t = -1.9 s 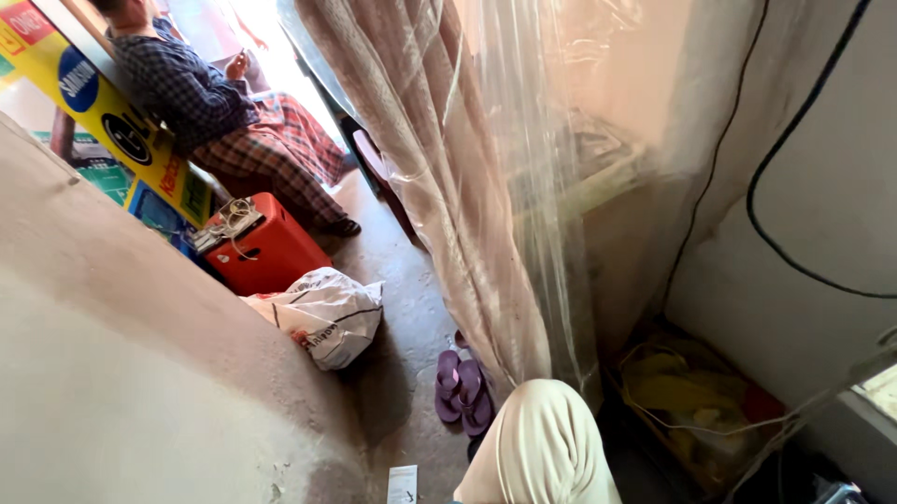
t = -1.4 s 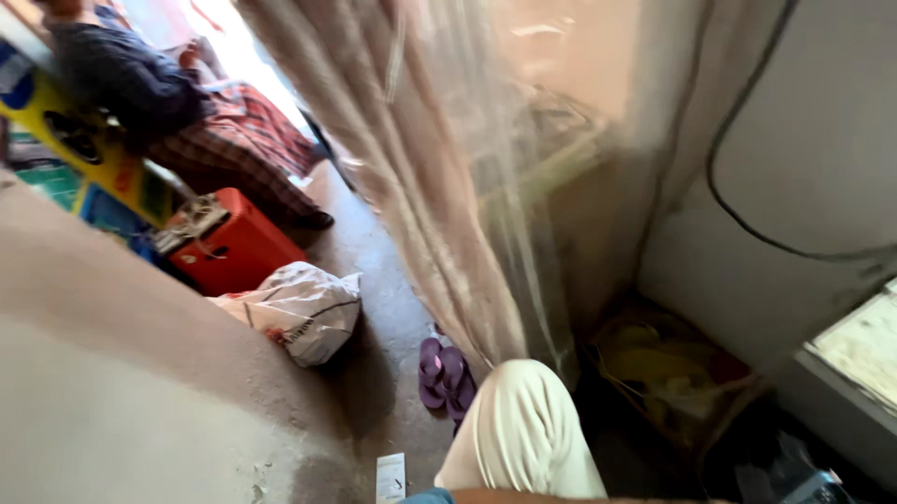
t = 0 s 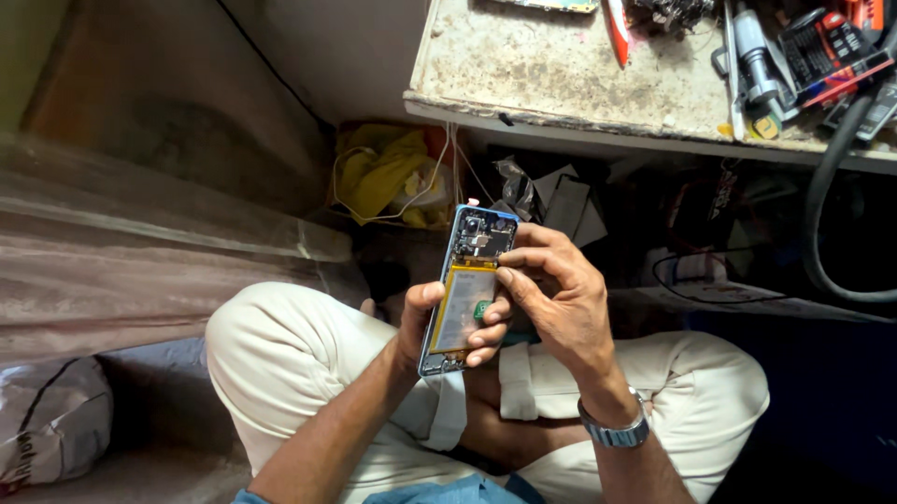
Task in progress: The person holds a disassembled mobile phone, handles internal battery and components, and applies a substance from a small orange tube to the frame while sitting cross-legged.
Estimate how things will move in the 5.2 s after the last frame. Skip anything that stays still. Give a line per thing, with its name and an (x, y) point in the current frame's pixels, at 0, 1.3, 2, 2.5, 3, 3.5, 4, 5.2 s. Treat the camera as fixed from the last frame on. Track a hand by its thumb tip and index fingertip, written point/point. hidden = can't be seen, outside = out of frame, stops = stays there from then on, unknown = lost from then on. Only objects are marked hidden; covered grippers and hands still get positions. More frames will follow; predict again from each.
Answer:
blue phone body with battery: (468, 290) (454, 292) (492, 299) (456, 291) (457, 279) (435, 240) (455, 242) (456, 268)
left hand: (432, 286)/(501, 286) (415, 288)/(487, 288) (502, 320)/(492, 235) (436, 300)/(493, 277) (433, 277)/(476, 298) (402, 245)/(449, 237) (425, 241)/(459, 238) (412, 248)/(504, 222)
right hand: (503, 276)/(502, 261) (487, 276)/(485, 263) (510, 265)/(497, 239) (488, 269)/(490, 261) (504, 264)/(503, 247) unknown

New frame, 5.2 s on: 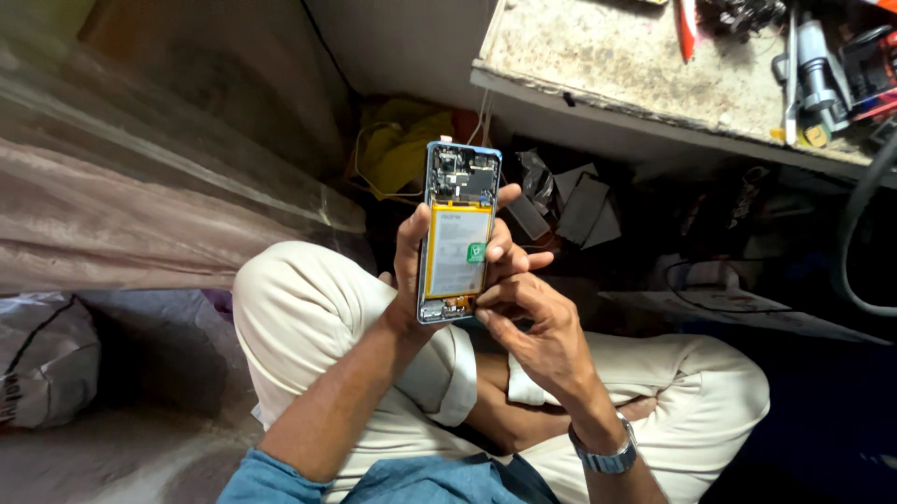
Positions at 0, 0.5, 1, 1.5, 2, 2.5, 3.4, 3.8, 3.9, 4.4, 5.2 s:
blue phone body with battery: (458, 232) (456, 233) (464, 242) (466, 243) (470, 249) (470, 249) (465, 242) (465, 239) (474, 241) (499, 250) (506, 255)
left hand: (415, 201)/(517, 188) (415, 201)/(516, 185) (433, 210)/(522, 196) (437, 211)/(527, 197) (443, 215)/(528, 200) (444, 217)/(529, 201) (428, 208)/(522, 195) (433, 215)/(514, 188) (456, 225)/(512, 189) (513, 263)/(513, 195) (504, 264)/(518, 197)
right hand: (481, 314)/(485, 302) (477, 312)/(481, 301) (478, 317)/(487, 312) (480, 317)/(490, 309) (480, 319)/(492, 310) (480, 319)/(491, 312) (484, 318)/(489, 302) (485, 312)/(482, 288) (481, 320)/(481, 283) (468, 333)/(481, 274) (486, 337)/(491, 274)

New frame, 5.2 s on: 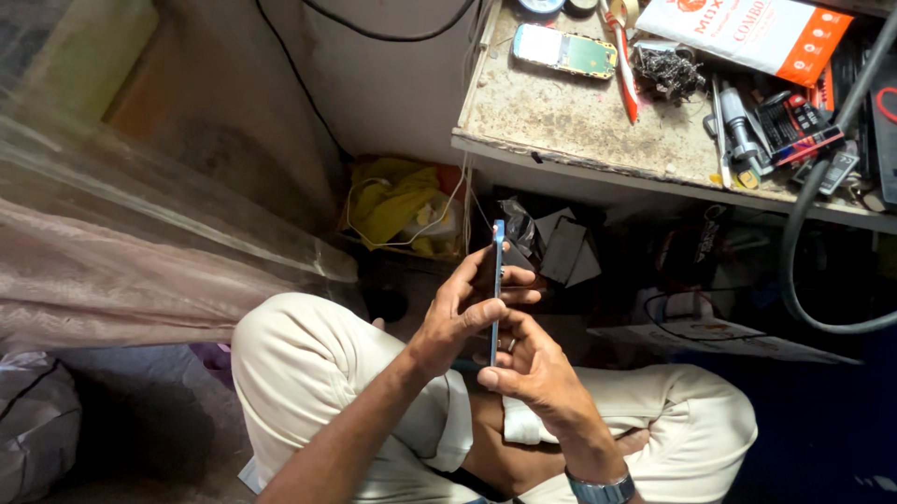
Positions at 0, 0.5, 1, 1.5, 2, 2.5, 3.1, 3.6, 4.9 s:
blue phone body with battery: (498, 297) (499, 297) (506, 299) (513, 297) (506, 296) (599, 297) (679, 357) (665, 361) (668, 342)
phone display panel with copper back: hidden hidden (499, 291) (488, 280) (486, 278) (464, 288) (521, 132) outside (726, 36)
left hand: (495, 306)/(504, 244) (497, 310)/(509, 251) (499, 314)/(509, 251) (493, 314)/(507, 246) (496, 320)/(510, 258) (439, 266)/(494, 232) (517, 117)/(527, 116) outside unknown
right hand: (484, 375)/(485, 315) (489, 372)/(490, 310) (501, 366)/(492, 310) (505, 365)/(499, 305) (493, 371)/(510, 304) (598, 366)/(566, 301) (692, 422)/(641, 351) (685, 418)/(634, 354) (726, 391)/(614, 352)

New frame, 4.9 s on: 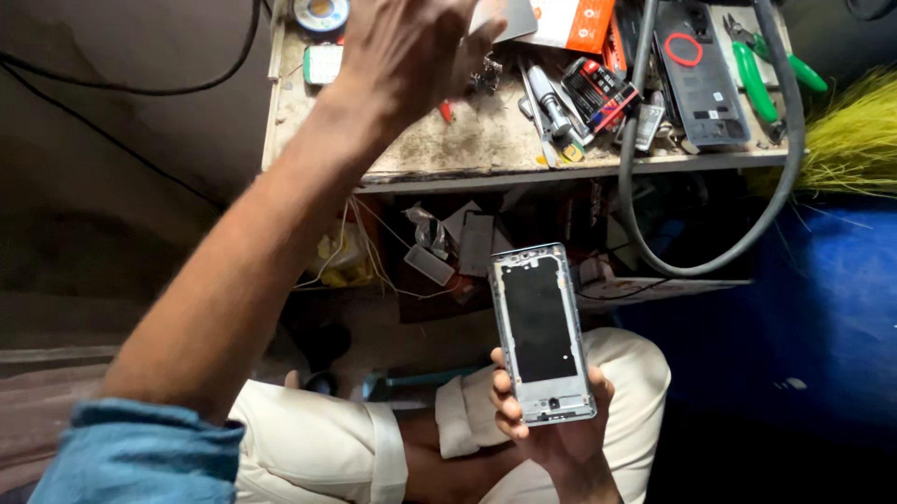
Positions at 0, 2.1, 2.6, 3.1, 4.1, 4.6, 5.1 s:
blue phone body with battery: (542, 333) (414, 388) (508, 455) (522, 440) (533, 476) (533, 476) (531, 468)
orange utility knife: (614, 49) hidden (585, 437) (596, 443) (573, 437) (575, 435) (581, 425)

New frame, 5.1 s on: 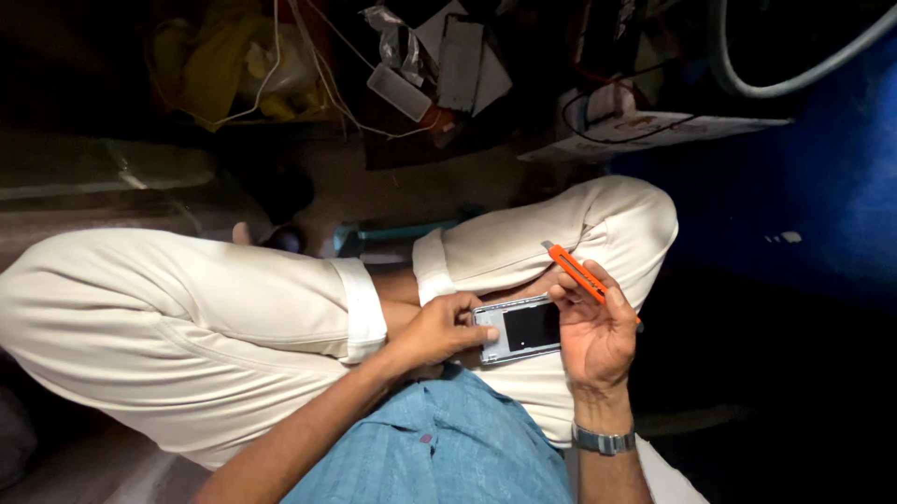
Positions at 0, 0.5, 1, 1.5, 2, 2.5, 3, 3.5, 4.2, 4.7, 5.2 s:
blue phone body with battery: (530, 328) (530, 301) (524, 304) stops
orange utility knife: (591, 284) (642, 296) (612, 312) (604, 321) (592, 322) (599, 327) (586, 329) (581, 330) (526, 343) (513, 343) (490, 354)
left hand: (495, 333)/(487, 320) (485, 310)/(483, 305) (491, 312)/(495, 313) (492, 311)/(498, 311) (493, 312)/(498, 308) (493, 310)/(496, 302) (494, 309)/(497, 303) (493, 306)/(498, 304) (490, 305)/(489, 307) (493, 317)/(492, 304) (486, 313)/(487, 303)
right hand: (617, 288)/(588, 263) (655, 298)/(641, 273) (606, 298)/(606, 275) (594, 304)/(597, 282) (582, 310)/(586, 288) (588, 312)/(592, 292) (577, 316)/(580, 296) (569, 315)/(572, 295) (514, 332)/(513, 309) (506, 332)/(504, 311) (479, 343)/(478, 318)

